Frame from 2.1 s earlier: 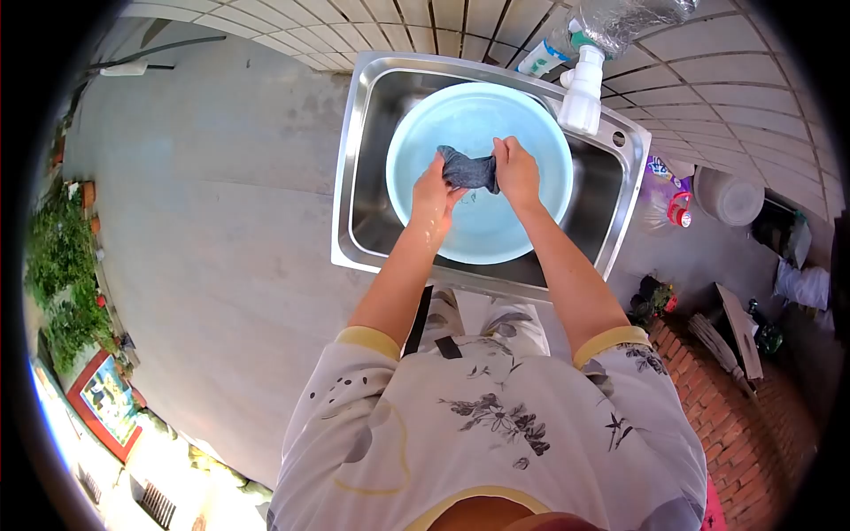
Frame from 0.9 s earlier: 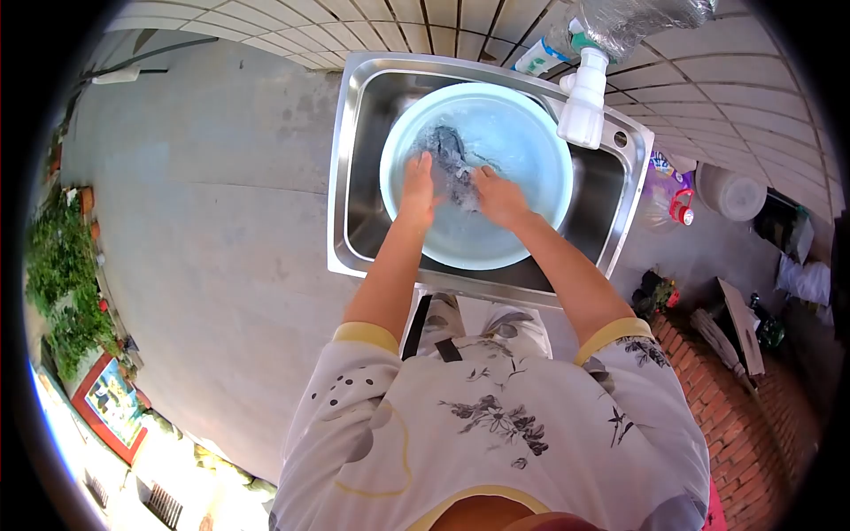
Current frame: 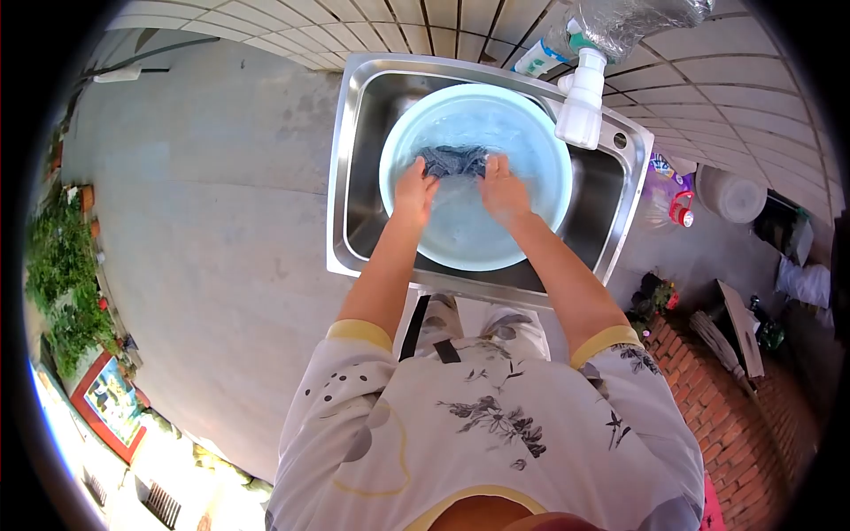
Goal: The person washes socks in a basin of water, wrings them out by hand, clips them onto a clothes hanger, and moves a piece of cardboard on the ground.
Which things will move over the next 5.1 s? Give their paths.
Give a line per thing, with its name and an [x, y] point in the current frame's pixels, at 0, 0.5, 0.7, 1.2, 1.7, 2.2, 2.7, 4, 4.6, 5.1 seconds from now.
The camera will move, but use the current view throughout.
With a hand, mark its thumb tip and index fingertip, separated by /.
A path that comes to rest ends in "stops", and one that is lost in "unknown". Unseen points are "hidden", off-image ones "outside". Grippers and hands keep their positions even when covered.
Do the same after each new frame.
pair of blue-grey socks: [454, 162] [460, 160] [469, 171] [459, 149] [464, 171] [445, 164] [466, 158] [463, 158] [564, 215] [612, 286]
left hand: [418, 153]/[425, 158] [429, 127]/[460, 143] [445, 140]/[460, 149] [436, 141]/[452, 146] [428, 142]/[443, 148] [427, 148]/[445, 150] [423, 155]/[423, 152] [427, 150]/[426, 156] [557, 186]/[557, 186] [629, 288]/[647, 247]
right hand: [480, 176]/[491, 164] [432, 188]/[445, 190] [485, 127]/[483, 137] [460, 165]/[470, 152] [483, 145]/[493, 154] [444, 174]/[454, 177] [510, 148]/[513, 159] [495, 166]/[493, 149] [586, 193]/[560, 192] [590, 299]/[588, 286]

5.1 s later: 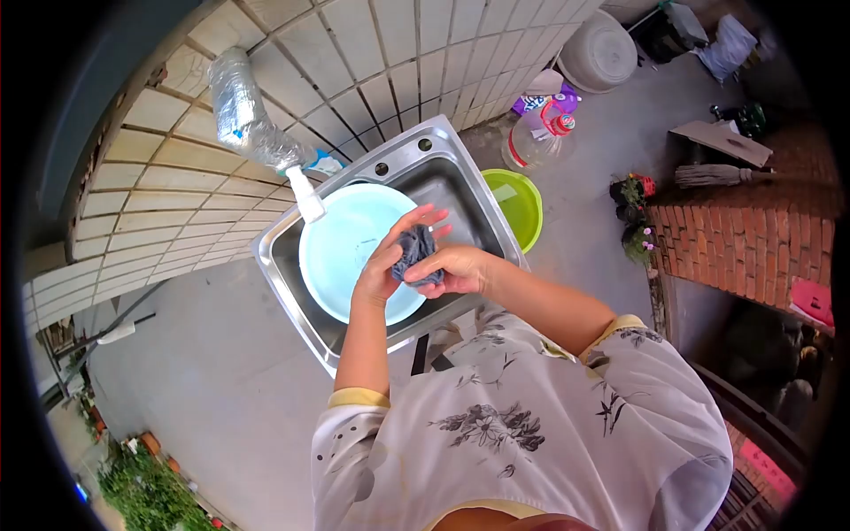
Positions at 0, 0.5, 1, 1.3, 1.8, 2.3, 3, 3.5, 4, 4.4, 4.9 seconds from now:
pair of blue-grey socks: [416, 254] [440, 230] [458, 218] [465, 274] [442, 230] [436, 239] [499, 328] [484, 259] [464, 240] [323, 416] outside
left hand: [400, 249]/[429, 206] [442, 197]/[451, 205] [449, 257]/[447, 208] [450, 267]/[479, 255] [440, 232]/[436, 221] [456, 259]/[452, 255] [478, 306]/[510, 296] [488, 268]/[476, 261] [490, 249]/[473, 240] [343, 414]/[336, 405] outside
right hand: [408, 274]/[411, 267] [421, 253]/[432, 247] [444, 241]/[449, 241] [447, 296]/[457, 296] [453, 256]/[457, 246] [442, 247]/[436, 228] [490, 358]/[490, 349] [506, 269]/[499, 253] [478, 241]/[463, 231] [325, 416]/[312, 427] outside

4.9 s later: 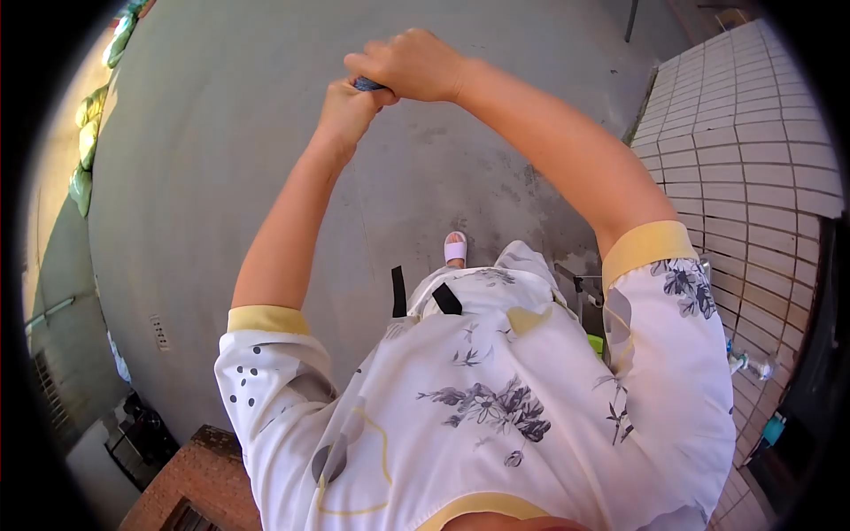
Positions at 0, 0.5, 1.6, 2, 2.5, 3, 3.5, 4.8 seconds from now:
pair of blue-grey socks: [369, 84] outside hidden hidden hidden outside hidden hidden
left hand: [392, 96]/[393, 95] outside unknown
right hand: [377, 79]/[369, 69] outside unknown

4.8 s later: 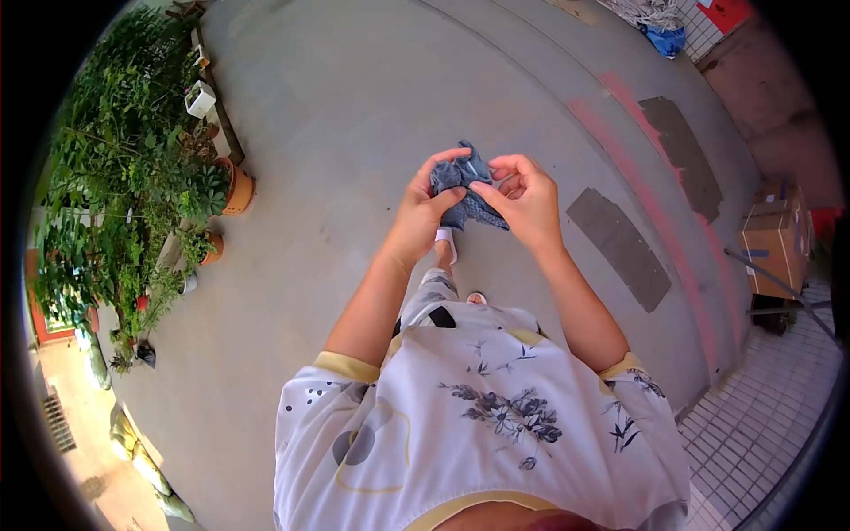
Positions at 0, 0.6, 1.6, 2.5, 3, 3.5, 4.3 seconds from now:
pair of blue-grey socks: [466, 186] [459, 32] outside outside outside outside outside
left hand: [464, 190]/[465, 152] [443, 32]/[452, 23] outside outside outside outside outside
right hand: [485, 178]/[492, 169] [528, 13]/[529, 17] outside outside outside outside outside

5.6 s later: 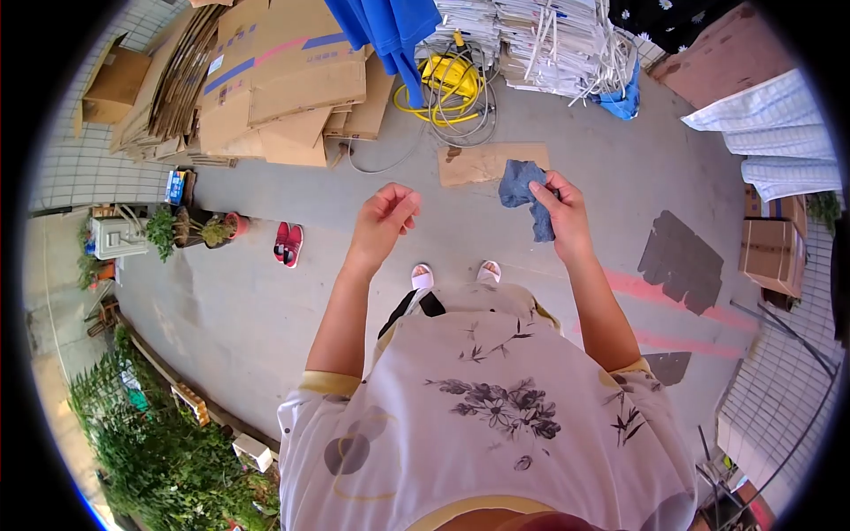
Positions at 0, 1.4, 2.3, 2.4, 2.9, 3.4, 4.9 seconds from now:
pair of blue-grey socks: [527, 192] [469, 215] [442, 251] [438, 250] [440, 257] [447, 279] [455, 252]
left hand: [421, 202]/[418, 203] [421, 209]/[414, 202] [398, 219]/[397, 218] [401, 226]/[399, 224] [397, 244]/[396, 235] [437, 278]/[432, 269] [432, 261]/[446, 232]
right hand: [533, 186]/[538, 192] [471, 205]/[482, 191] [494, 232]/[495, 230] [489, 226]/[489, 226] [476, 240]/[477, 235] [447, 278]/[452, 262] [468, 225]/[466, 210]

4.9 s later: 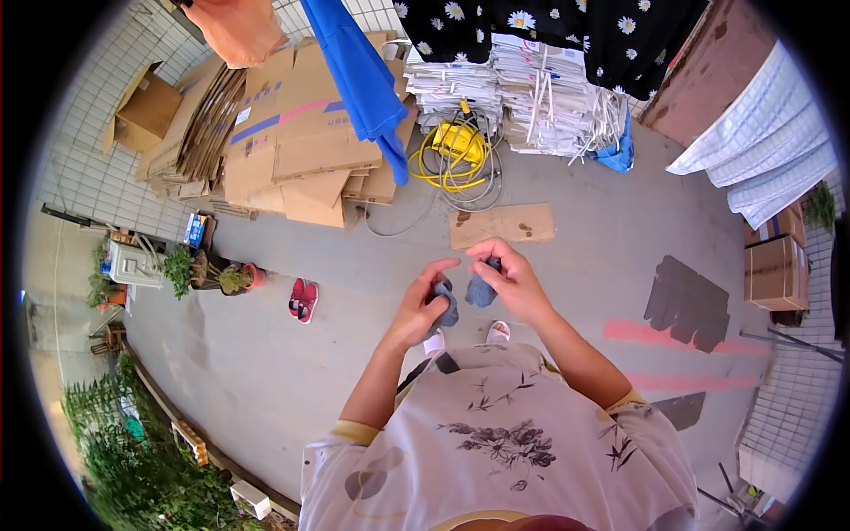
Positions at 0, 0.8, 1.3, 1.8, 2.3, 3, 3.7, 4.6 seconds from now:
pair of blue-grey socks: [464, 291] [389, 336] [355, 285] [327, 260] [325, 268] [329, 272] [318, 276] [325, 277]
black daisy-print garment: [558, 29] outside [570, 72] [794, 174] [799, 208] [652, 136] [629, 34] [693, 89]
left hand: [443, 300]/[455, 274] [379, 346]/[383, 338] [345, 288]/[352, 284] [316, 255]/[327, 250] [311, 261]/[323, 252] [314, 265]/[326, 258] [304, 272]/[312, 267] [310, 270]/[321, 265]
right hand: [475, 266]/[473, 254] [422, 54]/[417, 50] [562, 105]/[563, 121] [773, 199]/[772, 171] [765, 175]/[777, 223] [599, 123]/[634, 108] [624, 71]/[673, 66] [667, 137]/[683, 166]

